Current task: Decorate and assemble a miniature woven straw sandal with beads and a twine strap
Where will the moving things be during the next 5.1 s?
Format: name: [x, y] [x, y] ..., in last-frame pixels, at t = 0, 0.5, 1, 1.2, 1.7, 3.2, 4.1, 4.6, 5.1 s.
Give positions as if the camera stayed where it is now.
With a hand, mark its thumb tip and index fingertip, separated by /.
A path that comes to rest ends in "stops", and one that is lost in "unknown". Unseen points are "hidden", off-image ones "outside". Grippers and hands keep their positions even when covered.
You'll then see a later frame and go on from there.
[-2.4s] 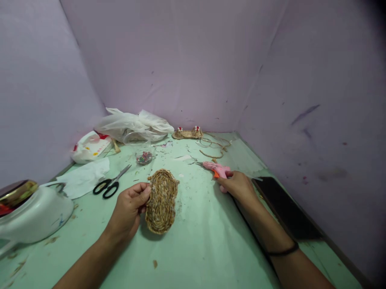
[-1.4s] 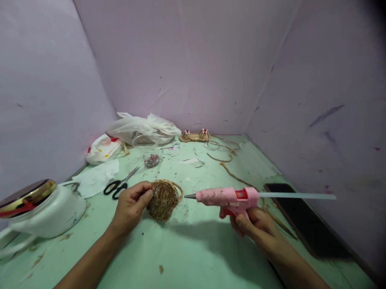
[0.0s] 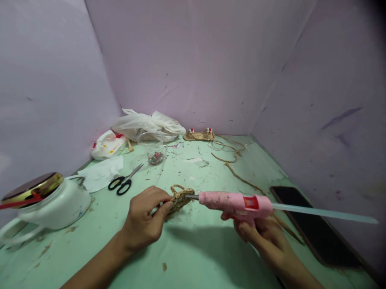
miniature woven straw sandal: [179, 201] [173, 217] [174, 219] [173, 219] [176, 199] [176, 200] [178, 198] [178, 199] [178, 205]
pink hot glue gun: [241, 205] [232, 203] [227, 203] [227, 204] [243, 203] [228, 210] [232, 190] stops
left hand: [169, 204]/[173, 206] [172, 199]/[173, 203] [175, 202]/[175, 205] [175, 202]/[175, 206] [168, 207]/[174, 206] [166, 207]/[174, 208] [160, 196]/[161, 200] [169, 210]/[169, 215] [167, 201]/[174, 202]
right hand: [238, 223]/[227, 222] [228, 220]/[219, 218] [224, 221]/[217, 219] [224, 221]/[218, 220] [238, 223]/[231, 226] [231, 224]/[224, 220] [238, 201]/[235, 196] [203, 196]/[192, 191] [211, 208]/[203, 203]

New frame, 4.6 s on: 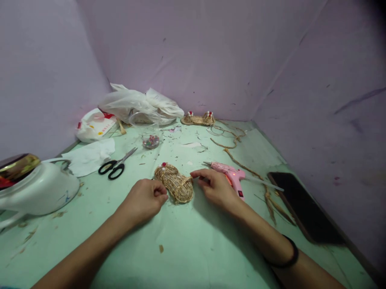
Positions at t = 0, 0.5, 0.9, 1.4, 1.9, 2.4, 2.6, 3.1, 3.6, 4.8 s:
miniature woven straw sandal: [174, 184] [175, 190] [177, 191] [178, 192] [178, 193] [178, 193] [178, 193] [173, 192] stops
left hand: [165, 195]/[165, 199] [163, 186]/[170, 187] [175, 190]/[179, 194] [176, 191]/[174, 195] [174, 193]/[173, 197] [174, 193]/[174, 197] [175, 193]/[174, 197] [141, 191]/[142, 196] [154, 208]/[155, 209] [158, 205]/[157, 208]
right hand: [201, 181]/[189, 176] [209, 193]/[201, 188] [199, 199]/[195, 201] [195, 201]/[194, 202] [195, 203]/[194, 207] [195, 205]/[194, 208] [196, 204]/[194, 203] [194, 207]/[196, 200] [178, 215]/[184, 190] [192, 205]/[185, 205]

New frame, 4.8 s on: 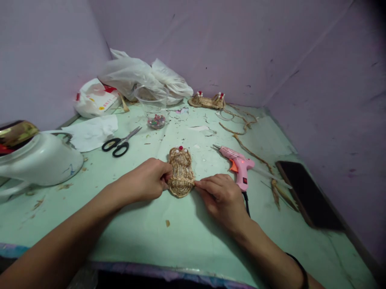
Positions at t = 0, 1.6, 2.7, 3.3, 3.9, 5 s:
miniature woven straw sandal: [181, 172] [181, 172] [182, 172] [190, 163] [186, 165] [193, 173]
right hand: [200, 186]/[192, 186] [204, 183]/[199, 183] [201, 182]/[197, 185] [212, 175]/[206, 177] [204, 173]/[201, 168] [198, 189]/[184, 164]

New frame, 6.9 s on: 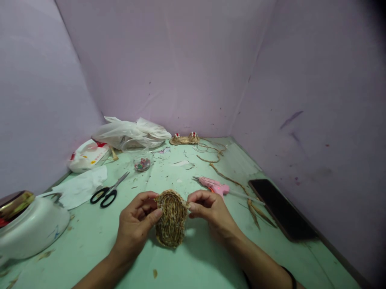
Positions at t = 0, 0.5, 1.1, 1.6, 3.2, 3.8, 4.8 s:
miniature woven straw sandal: [171, 218] [176, 215] [174, 206] [179, 208] [148, 194] [161, 200] [160, 208]
white tissue: [81, 187] [81, 187] [81, 187] [81, 187] [197, 157] [182, 229] [180, 233]
left hand: [163, 209]/[156, 198] [166, 214]/[157, 205] [161, 206]/[158, 214] [169, 213]/[160, 198] [142, 197]/[144, 189] [158, 202]/[155, 194] [171, 214]/[168, 203]
right hand: [186, 206]/[190, 204] [190, 202]/[197, 198] [186, 205]/[188, 202] [187, 207]/[194, 193] [184, 143]/[182, 144] [181, 214]/[175, 210] [183, 218]/[177, 217]

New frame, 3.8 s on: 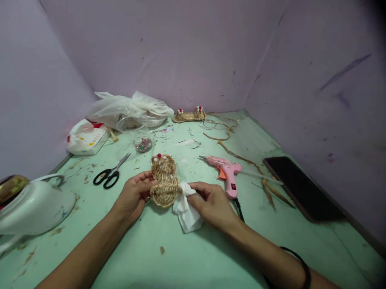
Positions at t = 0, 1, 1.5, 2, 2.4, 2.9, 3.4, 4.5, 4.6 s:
miniature woven straw sandal: [164, 181] [162, 190] [163, 189] [163, 189] [157, 182] [160, 183] [155, 183] [153, 179] [150, 177]
white tissue: [188, 209] [184, 213] [186, 214] [186, 214] [191, 201] [188, 209] [195, 192] [202, 207] [206, 210]
left hand: [161, 183]/[157, 175] [174, 197]/[171, 184] [175, 198]/[173, 186] [175, 198]/[172, 185] [165, 187]/[163, 177] [170, 190]/[169, 177] [159, 188]/[162, 178] [160, 184]/[162, 171] [155, 181]/[158, 169]
right hand: [186, 195]/[179, 192] [189, 200]/[181, 199] [183, 199]/[185, 198] [181, 201]/[184, 197] [190, 185]/[195, 182] [180, 196]/[180, 187] [201, 197]/[187, 187] [197, 187]/[196, 182] [203, 192]/[196, 193]

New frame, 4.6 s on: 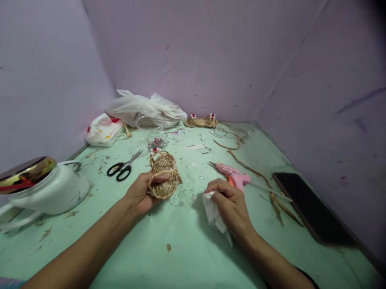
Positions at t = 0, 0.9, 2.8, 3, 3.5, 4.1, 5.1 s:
miniature woven straw sandal: [164, 175] [168, 178] [198, 186] [197, 190] [200, 192] [198, 194] [203, 200]
white tissue: [215, 214] [215, 229] [150, 165] [139, 156] [141, 154] [123, 142] [123, 142]
left hand: [169, 180]/[172, 168] [172, 181]/[175, 173] [131, 174]/[134, 161] [114, 158]/[112, 136] [128, 166]/[129, 151] [121, 169]/[121, 171] [122, 170]/[128, 162]
right hand: [214, 196]/[207, 196] [201, 191]/[212, 209] [207, 180]/[204, 186] [206, 182]/[202, 186] [207, 183]/[205, 188] [208, 185]/[205, 190] [209, 185]/[206, 185]

